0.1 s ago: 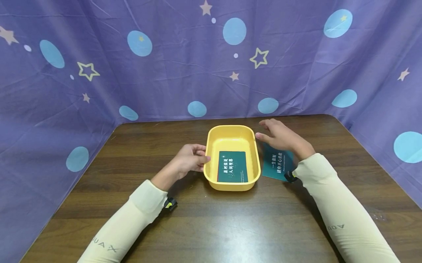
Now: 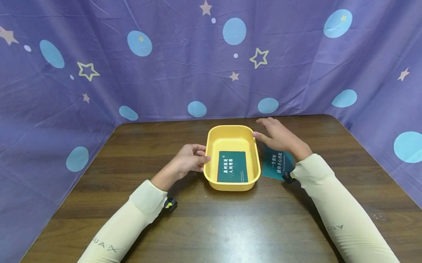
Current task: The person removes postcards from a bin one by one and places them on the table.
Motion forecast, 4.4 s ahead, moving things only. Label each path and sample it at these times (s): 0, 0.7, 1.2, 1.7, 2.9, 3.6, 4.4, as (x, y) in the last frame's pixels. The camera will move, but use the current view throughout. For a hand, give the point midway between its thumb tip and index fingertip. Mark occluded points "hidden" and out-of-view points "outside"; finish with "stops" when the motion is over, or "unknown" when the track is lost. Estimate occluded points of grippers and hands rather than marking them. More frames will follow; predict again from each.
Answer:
right hand: (250, 128) (232, 137) (224, 148) (223, 154) (224, 161) (224, 157) (225, 147)

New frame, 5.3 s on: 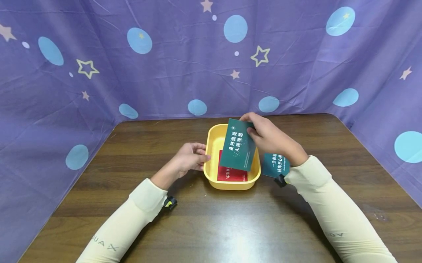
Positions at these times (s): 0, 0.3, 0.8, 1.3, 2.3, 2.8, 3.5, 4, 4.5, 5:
teal postcard reading 星河滚烫: (239, 145) (242, 140) (254, 130) (272, 127) (281, 139) (279, 150) (278, 158) stops
right hand: (239, 125) (245, 119) (260, 109) (278, 105) (284, 118) (279, 129) (276, 143) stops

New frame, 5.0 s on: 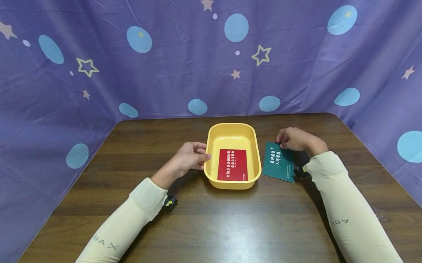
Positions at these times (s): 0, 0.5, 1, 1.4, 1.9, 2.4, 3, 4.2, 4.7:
teal postcard reading 星河滚烫: (279, 161) (270, 168) stops
right hand: (275, 144) (262, 129) (243, 130) (231, 139) (226, 150) (224, 156) (224, 162) (224, 152) (229, 140)

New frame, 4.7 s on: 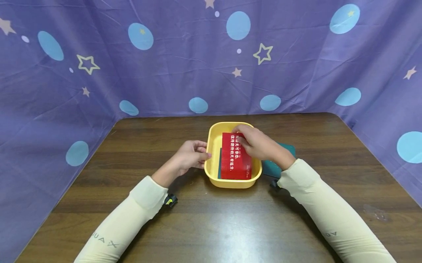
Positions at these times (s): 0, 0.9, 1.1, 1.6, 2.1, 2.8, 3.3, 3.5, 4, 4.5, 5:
red postcard with white text: (237, 156) (241, 143) (242, 139) (257, 128) (276, 123) (282, 130) (283, 137) (282, 143) (279, 152) (279, 157) (280, 161)
right hand: (231, 137) (239, 124) (243, 119) (263, 106) (284, 101) (287, 109) (284, 118) (281, 124) (276, 133) (272, 141) (274, 148)

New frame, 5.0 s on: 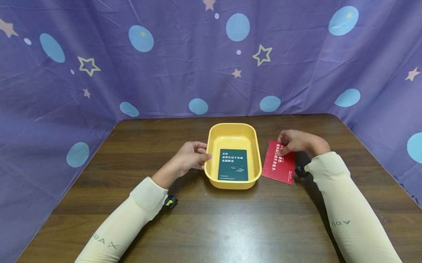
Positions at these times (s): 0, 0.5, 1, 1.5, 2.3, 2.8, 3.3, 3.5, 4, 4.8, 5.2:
right hand: (274, 149) (274, 151) (269, 143) (252, 127) (230, 139) (224, 150) (225, 158) (225, 161) (226, 161) (225, 152) (226, 144)

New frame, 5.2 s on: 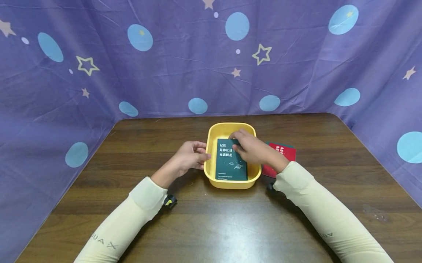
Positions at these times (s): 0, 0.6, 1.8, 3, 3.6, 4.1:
teal postcard with planet drawing: (231, 159) (232, 156) (258, 133) (288, 137) (285, 146) (280, 156)
right hand: (226, 143) (230, 137) (263, 110) (292, 117) (285, 127) (278, 136)

